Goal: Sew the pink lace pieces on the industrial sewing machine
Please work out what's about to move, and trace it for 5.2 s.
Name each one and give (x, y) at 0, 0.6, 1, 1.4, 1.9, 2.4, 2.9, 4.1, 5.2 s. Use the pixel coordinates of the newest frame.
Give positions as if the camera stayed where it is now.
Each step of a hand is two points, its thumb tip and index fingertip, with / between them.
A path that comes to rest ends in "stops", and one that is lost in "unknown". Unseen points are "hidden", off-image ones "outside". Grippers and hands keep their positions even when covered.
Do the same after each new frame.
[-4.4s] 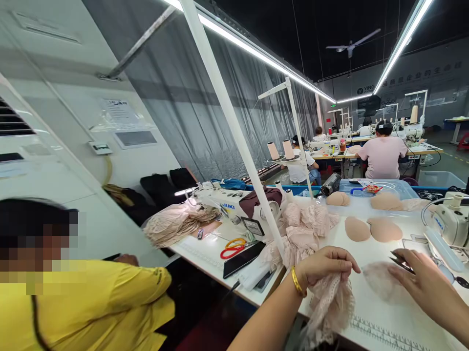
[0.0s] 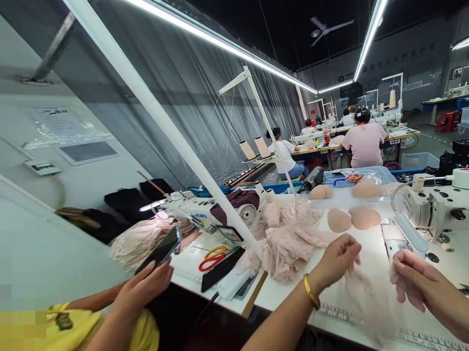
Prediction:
pink lace piece: (365, 297) (368, 256) (381, 280) (428, 339) (383, 261) (382, 264) (384, 265) (402, 256) (404, 298)
beige foam bra cup: (407, 276) (409, 262) (396, 269) (404, 308) (398, 258) hidden hidden hidden (402, 294)
left hand: (357, 242)/(355, 248) (352, 232)/(349, 226) (394, 275)/(384, 234) (406, 303)/(384, 280) (390, 282)/(384, 279) (395, 271)/(390, 275) (402, 274)/(397, 275) (398, 251)/(397, 252) (373, 265)/(392, 269)
right hand: (391, 259)/(393, 278) (394, 250)/(387, 261) (389, 266)/(390, 275) (417, 273)/(420, 288) (415, 273)/(400, 276) (426, 278)/(409, 279) (429, 279)/(412, 278) (427, 261)/(428, 273) (420, 302)/(419, 277)

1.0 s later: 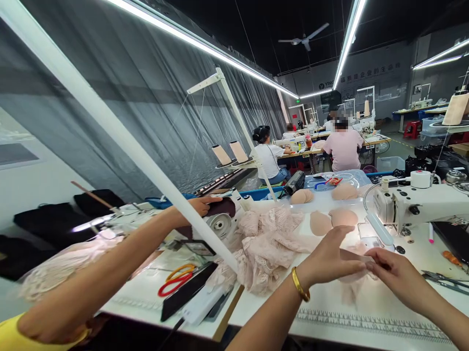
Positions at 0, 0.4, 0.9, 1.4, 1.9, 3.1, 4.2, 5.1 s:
pink lace piece: (357, 278) (394, 327) (360, 260) (360, 262) (361, 263) (377, 253) (377, 293) (378, 287)
beige foam bra cup: (363, 265) (365, 298) (371, 262) hidden hidden hidden (380, 295) (381, 288)
left hand: (367, 271)/(359, 234) (376, 296)/(358, 277) (366, 279)/(361, 277) (371, 268)/(367, 273) (377, 270)/(373, 272) (373, 249)/(373, 250) (350, 264)/(367, 267) (369, 266)/(371, 261)
right hand: (363, 264)/(365, 272) (385, 267)/(388, 280) (387, 267)/(375, 272) (396, 271)/(383, 274) (399, 271)/(385, 273) (397, 255)/(399, 266) (390, 294)/(391, 271) (393, 292)/(399, 263)

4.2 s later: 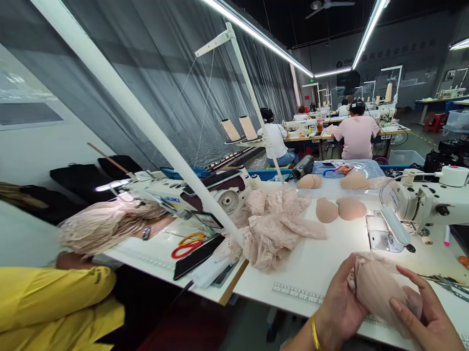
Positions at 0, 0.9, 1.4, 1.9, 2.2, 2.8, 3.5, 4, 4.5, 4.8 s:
pink lace piece: (381, 288) (383, 282) (390, 282) (388, 280) (389, 279) (387, 273) (387, 256) (391, 248) (385, 244) (387, 244)
beige foam bra cup: (385, 291) (388, 285) (386, 262) (388, 258) (388, 256) (384, 250) (381, 238) (378, 235) (379, 236) (382, 239)
left hand: (356, 257)/(373, 261) (378, 262)/(378, 256) (377, 292)/(380, 297) (376, 276)/(379, 279) (372, 271)/(379, 275) (369, 260)/(374, 265) (364, 252)/(367, 255) (390, 250)/(390, 257) (382, 260)/(382, 253) (379, 270)/(383, 263)
right hand: (396, 291)/(396, 267) (399, 290)/(406, 261) (399, 260)/(393, 269) (406, 253)/(399, 264) (405, 252)/(398, 261) (407, 254)/(393, 259) (406, 267)/(394, 268) (412, 252)/(399, 251) (412, 253)/(399, 244) (404, 258)/(390, 252)

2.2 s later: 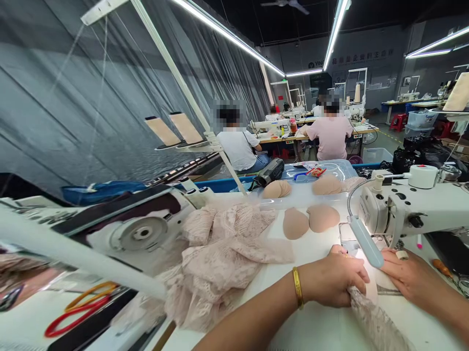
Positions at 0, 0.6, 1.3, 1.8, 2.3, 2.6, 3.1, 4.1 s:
pink lace piece: (370, 307) (368, 298) (367, 275) (370, 263) (364, 259) stops
beige foam bra cup: (367, 276) (363, 269) (358, 254) (356, 248) (356, 250) (360, 254) (365, 262) (366, 261)
left hand: (351, 300)/(359, 304) (346, 285)/(353, 291) (341, 273)/(344, 279) (369, 269)/(369, 277) (361, 281)/(361, 271) (358, 297)/(363, 286) (351, 275)/(356, 276) (353, 269)/(355, 273)
right hand: (385, 268)/(378, 280) (387, 270)/(373, 277) (387, 287)/(374, 290) (391, 265)/(379, 264) (392, 268)/(378, 257) (384, 274)/(369, 268) (390, 267)/(370, 263) (392, 261)/(382, 254)

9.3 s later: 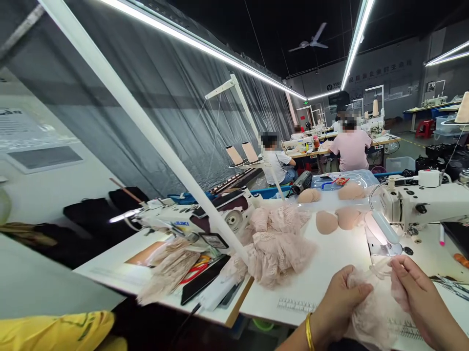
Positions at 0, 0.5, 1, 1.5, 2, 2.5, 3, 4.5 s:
pink lace piece: (376, 302) (375, 295) (385, 301) (378, 302) (366, 250) (368, 254) (367, 253) (371, 248)
beige foam bra cup: (349, 217) (349, 215) (383, 279) (374, 279) hidden hidden hidden (381, 258)
left hand: (370, 284)/(366, 278) (352, 210)/(350, 212) (382, 274)/(371, 260) (362, 285)/(367, 277) (375, 266)/(374, 269) (380, 263)/(379, 266) (381, 260)/(380, 263) (369, 255)/(379, 251)
right hand: (393, 258)/(390, 274) (390, 248)/(388, 262) (397, 272)/(395, 261) (398, 284)/(380, 277) (399, 262)/(387, 267) (409, 265)/(393, 264) (406, 262)/(396, 265) (389, 250)/(387, 250)

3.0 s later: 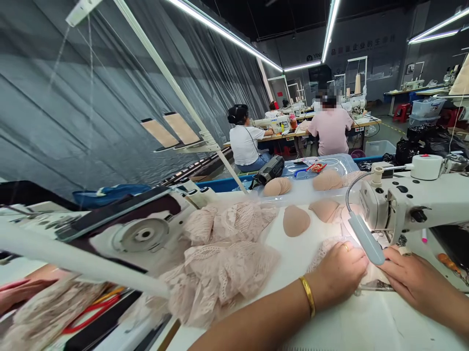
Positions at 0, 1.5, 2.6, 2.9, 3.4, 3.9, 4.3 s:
pink lace piece: (344, 258) (348, 257) (354, 323) (370, 335) (392, 309) (396, 310) (396, 307)
beige foam bra cup: hidden (358, 272) (354, 350) outside (373, 285) (374, 277) (374, 276)
left hand: (361, 269)/(359, 274) (346, 269)/(359, 262) (346, 310)/(350, 290) outside (357, 307)/(369, 305) (366, 319)/(374, 308) (365, 317)/(371, 309)
right hand: (389, 271)/(377, 275) (371, 264)/(368, 260) (377, 321)/(378, 273) (388, 315)/(377, 294) (388, 268)/(372, 275) (389, 266)/(368, 265) (388, 267)/(366, 262)

